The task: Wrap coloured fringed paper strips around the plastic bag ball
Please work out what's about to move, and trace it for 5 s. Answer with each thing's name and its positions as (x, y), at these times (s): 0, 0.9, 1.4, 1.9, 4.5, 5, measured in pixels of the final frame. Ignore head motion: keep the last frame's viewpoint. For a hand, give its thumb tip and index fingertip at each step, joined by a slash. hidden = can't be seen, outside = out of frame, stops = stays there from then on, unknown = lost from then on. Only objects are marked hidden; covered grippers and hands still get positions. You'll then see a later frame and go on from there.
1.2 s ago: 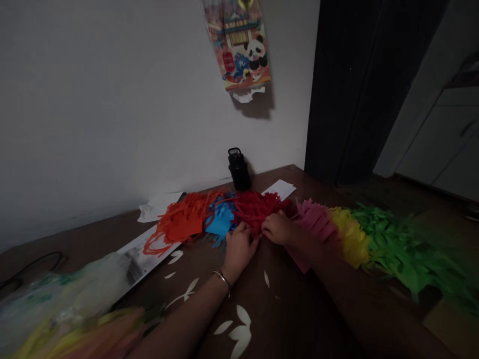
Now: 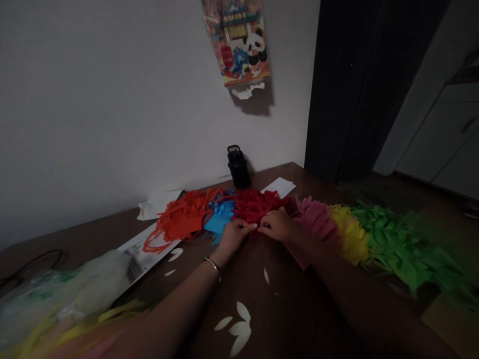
thick stack of red fringed paper: (257, 206) (259, 207) (259, 206) (254, 208) (266, 210) (283, 203)
left hand: (256, 222)/(248, 232) (253, 221)/(248, 230) (247, 222)/(247, 222) (238, 225)/(239, 217) unknown
right hand: (258, 229)/(262, 229) (265, 224)/(266, 229) (250, 234)/(254, 229) (266, 215)/(265, 217) (290, 182)/(286, 186) (313, 175)/(306, 177)

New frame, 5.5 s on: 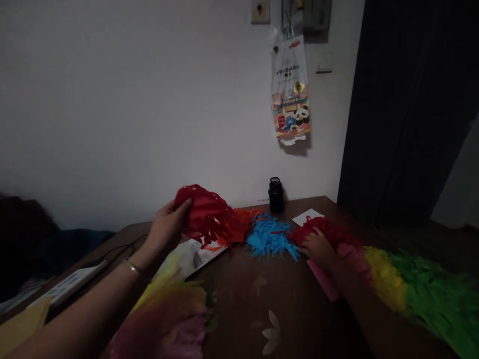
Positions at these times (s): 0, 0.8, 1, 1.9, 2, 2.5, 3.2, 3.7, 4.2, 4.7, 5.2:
thick stack of red fringed paper: (327, 233) (319, 242) stops
thin bunch of red fringed paper: (204, 213) outside outside outside outside outside outside outside outside outside outside
left hand: (192, 200)/(194, 199) outside outside outside outside outside outside outside outside outside outside
right hand: (299, 245)/(301, 249) (217, 354)/outside outside outside/(282, 348) outside outside outside outside outside outside outside

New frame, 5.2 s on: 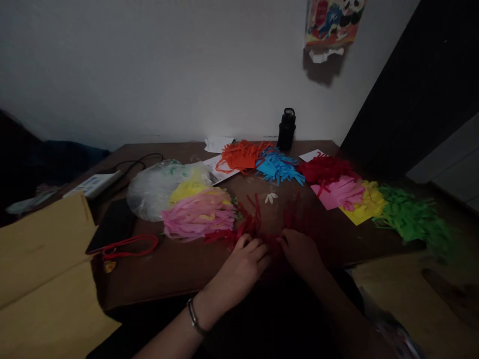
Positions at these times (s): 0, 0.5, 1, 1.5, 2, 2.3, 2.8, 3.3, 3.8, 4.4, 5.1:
thin bunch of red fringed paper: (272, 247) (266, 245) (272, 249) (269, 250) (268, 257) (267, 256) (266, 257) (268, 256) (267, 256) (263, 257) (267, 258)
left hand: (267, 266)/(268, 266) (238, 250)/(233, 246) (260, 259)/(266, 253) (261, 260)/(266, 255) (250, 246)/(252, 251) (250, 240)/(251, 237) (259, 260)/(263, 260) (257, 259)/(259, 261) (251, 255)/(251, 254) (256, 257)/(259, 259) (251, 250)/(253, 249)
right hand: (281, 239)/(281, 242) (281, 239)/(281, 242) (284, 240)/(284, 243) (275, 255)/(271, 258) (284, 241)/(284, 247) (283, 238)/(284, 237) (273, 256)/(272, 260) (283, 253)/(276, 258) (279, 243)/(281, 246) (266, 253)/(266, 256) (279, 246)/(279, 249)

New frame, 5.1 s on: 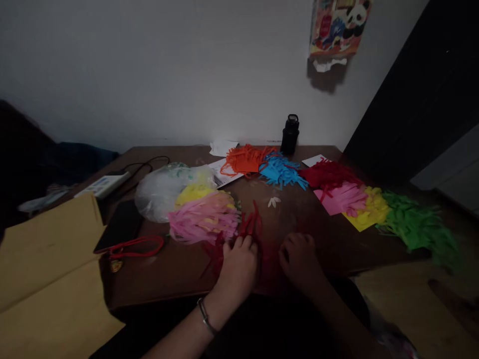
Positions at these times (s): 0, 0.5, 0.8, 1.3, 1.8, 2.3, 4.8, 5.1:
thin bunch of red fringed paper: (269, 262) (266, 258) (265, 246) (305, 248) (293, 261) (277, 259) hidden (271, 230)
left hand: (254, 253)/(256, 252) (262, 255)/(262, 256) (269, 274)/(273, 273) (263, 259)/(261, 244) (273, 264)/(275, 278) (272, 297)/(265, 292) (199, 197)/(201, 204) (271, 235)/(266, 239)
right hand: (282, 251)/(282, 253) (271, 254)/(272, 259) (279, 238)/(277, 245) (430, 227)/(428, 232) (328, 292)/(309, 287) (278, 291)/(268, 291) unknown

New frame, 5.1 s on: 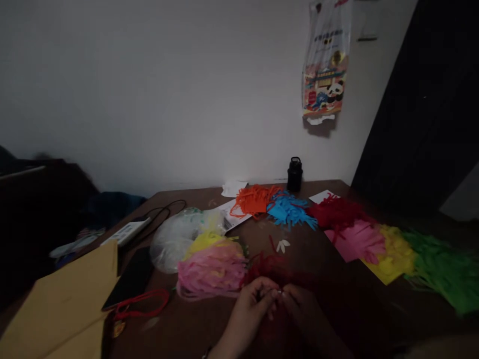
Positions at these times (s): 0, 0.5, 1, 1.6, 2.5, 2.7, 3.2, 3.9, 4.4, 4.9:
left hand: (281, 293)/(278, 296) (281, 286)/(279, 291) (280, 289)/(278, 294) (281, 292)/(279, 302) (278, 290)/(273, 302) (280, 295)/(274, 301) (275, 300)/(274, 305) (274, 304)/(276, 301) (270, 305)/(273, 313) (267, 309)/(271, 312)
right hand: (282, 293)/(285, 309) (287, 291)/(286, 307) (284, 298)/(286, 315) (283, 301)/(282, 312) (284, 301)/(278, 297) (285, 300)/(279, 307) (281, 303)/(277, 307) (283, 302)/(281, 312) (280, 308)/(279, 309) (279, 308)/(279, 317)

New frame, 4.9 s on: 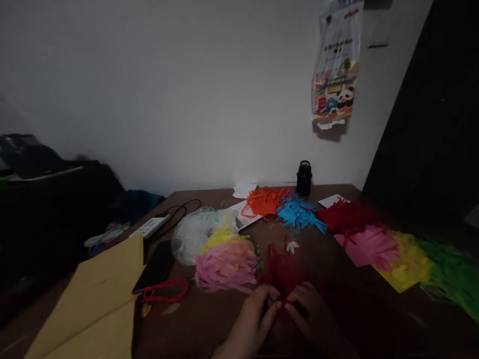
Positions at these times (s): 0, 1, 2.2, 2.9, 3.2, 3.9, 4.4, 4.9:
thin bunch of red fringed paper: (290, 280) (298, 293) (298, 300) (299, 294) (300, 290) (301, 308) (305, 307) (307, 307)
left hand: (278, 302)/(281, 305) outside/(306, 318) (277, 308)/(281, 319) (289, 305)/(296, 298) (286, 304)/(293, 301) (284, 320)/(288, 328) (290, 298)/(288, 303) (290, 294)/(290, 291)
right hand: (289, 303)/(289, 311) (295, 337)/(281, 312) (317, 319)/(315, 325) (310, 289)/(308, 290) (317, 277)/(316, 280) (322, 329)/(311, 324) (326, 309)/(326, 317) (329, 304)/(324, 300)

